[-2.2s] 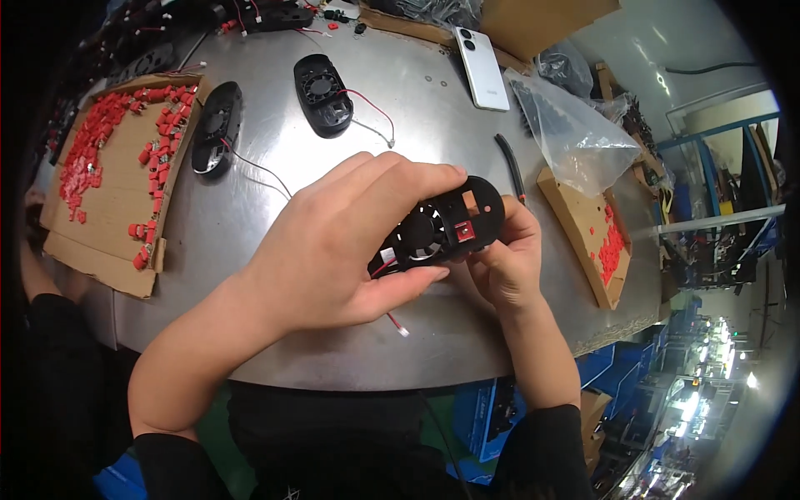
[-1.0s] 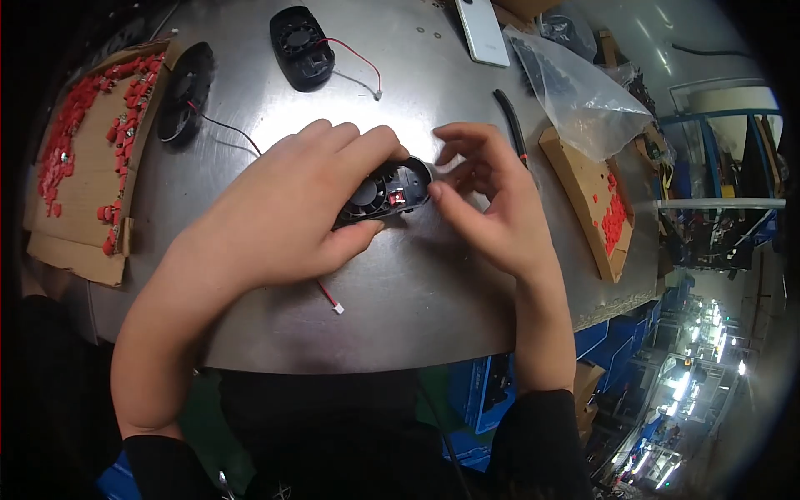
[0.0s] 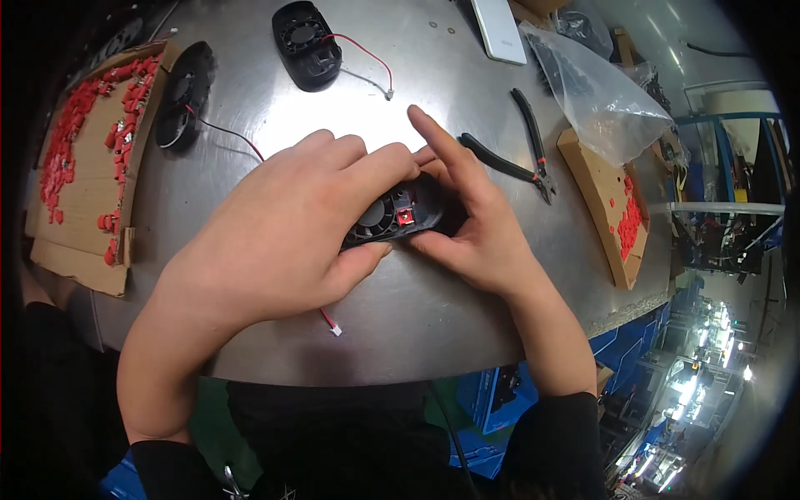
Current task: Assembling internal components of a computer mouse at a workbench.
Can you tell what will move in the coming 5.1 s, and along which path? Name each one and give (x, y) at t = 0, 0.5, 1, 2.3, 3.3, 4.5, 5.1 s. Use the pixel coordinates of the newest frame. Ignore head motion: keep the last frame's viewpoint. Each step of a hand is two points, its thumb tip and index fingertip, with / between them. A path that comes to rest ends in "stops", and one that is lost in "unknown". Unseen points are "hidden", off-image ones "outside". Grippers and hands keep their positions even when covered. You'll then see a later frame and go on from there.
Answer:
black mouse shell with fan and wire: (374, 214) (367, 211) (355, 212) (347, 199) (358, 223) (362, 213) (391, 203)
left hand: (358, 245)/(391, 175) (348, 245)/(390, 174) (331, 243)/(386, 178) (386, 338)/(371, 269) (401, 346)/(367, 302) (370, 245)/(380, 163) (396, 236)/(373, 179)
right hand: (412, 232)/(422, 106) (407, 238)/(437, 97) (428, 223)/(435, 119) (367, 244)/(398, 185) (382, 276)/(402, 195) (371, 249)/(397, 188) (403, 241)/(420, 184)

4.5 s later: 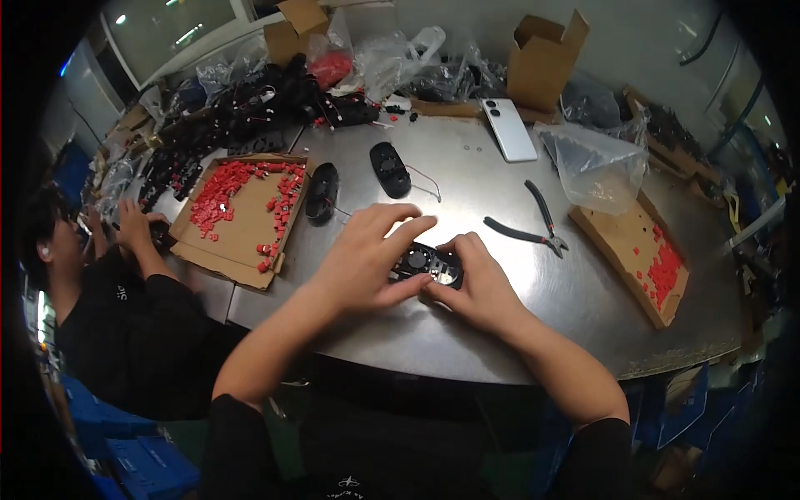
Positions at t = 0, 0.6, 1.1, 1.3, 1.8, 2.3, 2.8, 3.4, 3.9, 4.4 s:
black mouse shell with fan and wire: (419, 262) (441, 264) (456, 264) (451, 277) (447, 270) (442, 263) (421, 272) stops
small red plastic cap: hidden hidden hidden hidden hidden hidden (486, 250) (436, 280) (439, 288) (448, 283)
left hand: (420, 276)/(422, 231) (441, 280)/(431, 250) (455, 281)/(451, 250) (462, 276)/(475, 247) (425, 265)/(438, 240) (444, 285)/(433, 255) (428, 293)/(419, 261) stops
right hand: (426, 288)/(444, 254) (450, 288)/(459, 252) (358, 189)/(352, 174) (254, 217)/(251, 207) (256, 224)/(253, 224) (398, 183)/(396, 171) (498, 253)/(497, 239) (447, 286)/(444, 270) (447, 296)/(445, 282) (459, 283)/(454, 272)

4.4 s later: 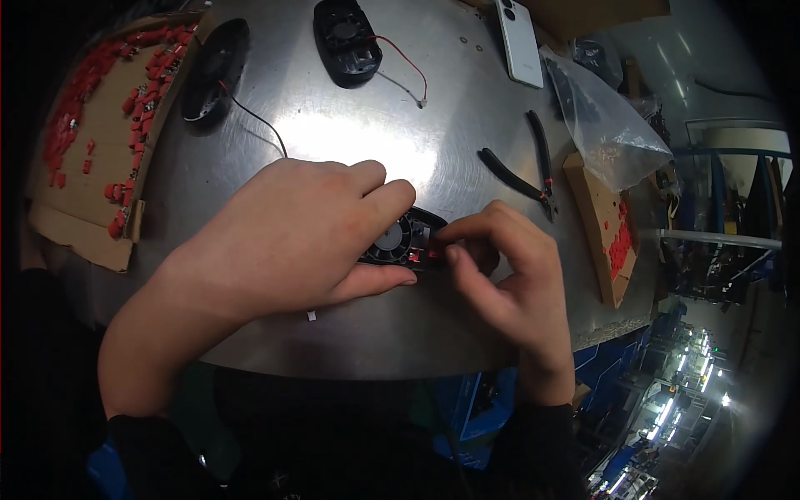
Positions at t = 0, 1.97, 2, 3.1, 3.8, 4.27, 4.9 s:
black-handled cutting pliers: (530, 179) (530, 179) (530, 179) (530, 179) (530, 179) (524, 173) (563, 272)
small red plastic cap: (434, 252) (420, 255) (419, 254) (415, 253) stops
right hand: (452, 255)/(445, 238) (448, 273)/(442, 257) (448, 270)/(443, 253) (425, 261)/(427, 248) (441, 260)/(427, 249) (497, 180)/(538, 118) (705, 284)/(574, 238)

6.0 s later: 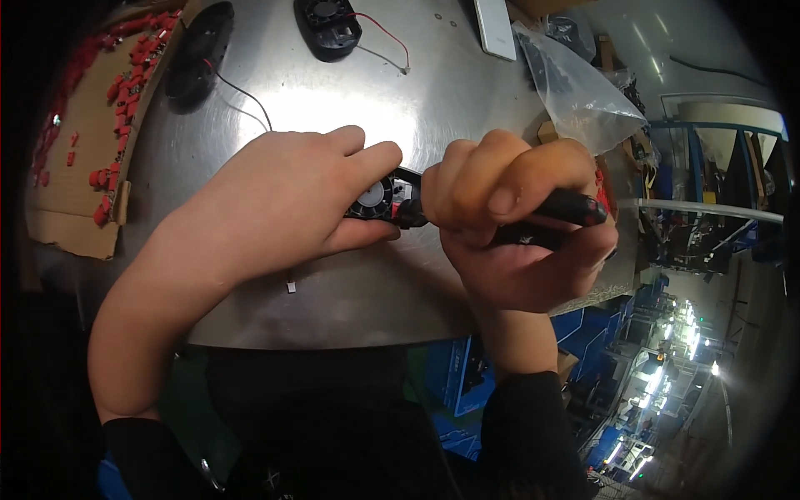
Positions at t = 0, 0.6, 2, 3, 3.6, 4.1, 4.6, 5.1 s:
black mouse shell with fan and wire: (374, 197) (372, 197) (377, 204) (393, 207) (392, 206) (408, 214) (426, 223) (426, 227)
black-handled cutting pliers: (522, 225) (553, 234) (514, 199) (470, 205) (504, 213) (426, 210) (435, 220) (483, 179)
small red plastic cap: (396, 212) (398, 212) (398, 215) (408, 218) (412, 220) hidden hidden hidden
left hand: (383, 228)/(368, 170) (379, 226)/(367, 167) (366, 241)/(363, 185) (373, 234)/(367, 188) (374, 232)/(386, 172) (376, 239)/(383, 181) (391, 229)/(388, 195) (386, 248)/(387, 201)
right hand: (646, 241)/(515, 203) (696, 305)/(626, 258) (684, 220)/(546, 94) (599, 193)/(455, 150) (588, 264)/(528, 237) (532, 257)/(532, 279) (615, 217)/(540, 278) (597, 200)/(599, 141)

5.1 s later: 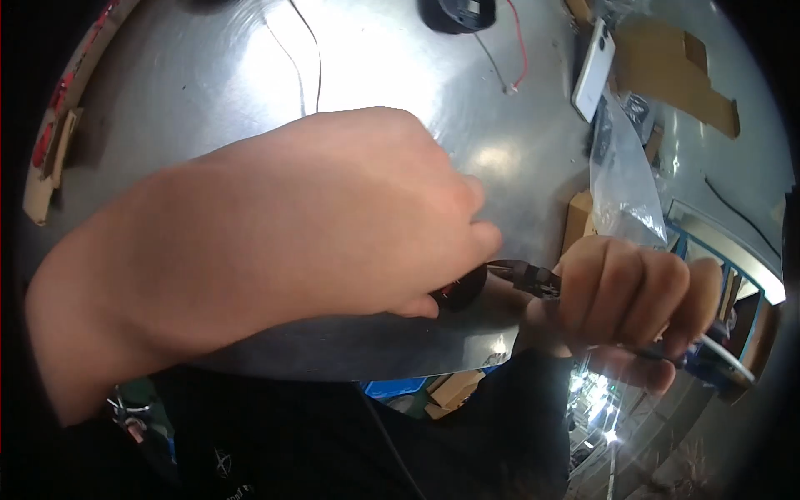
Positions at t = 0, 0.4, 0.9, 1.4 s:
black mouse shell with fan and wire: (458, 290) (449, 268) (458, 273) (455, 276)
black-handled cutting pliers: (550, 285) (559, 337) (538, 360) (538, 382)
left hand: (401, 290)/(426, 239) (396, 280)/(436, 222) (396, 280)/(431, 221) (398, 279)/(427, 223)
right hand: (645, 396)/(674, 347) (627, 434)/(635, 335) (586, 480)/(608, 390) outside/(580, 395)

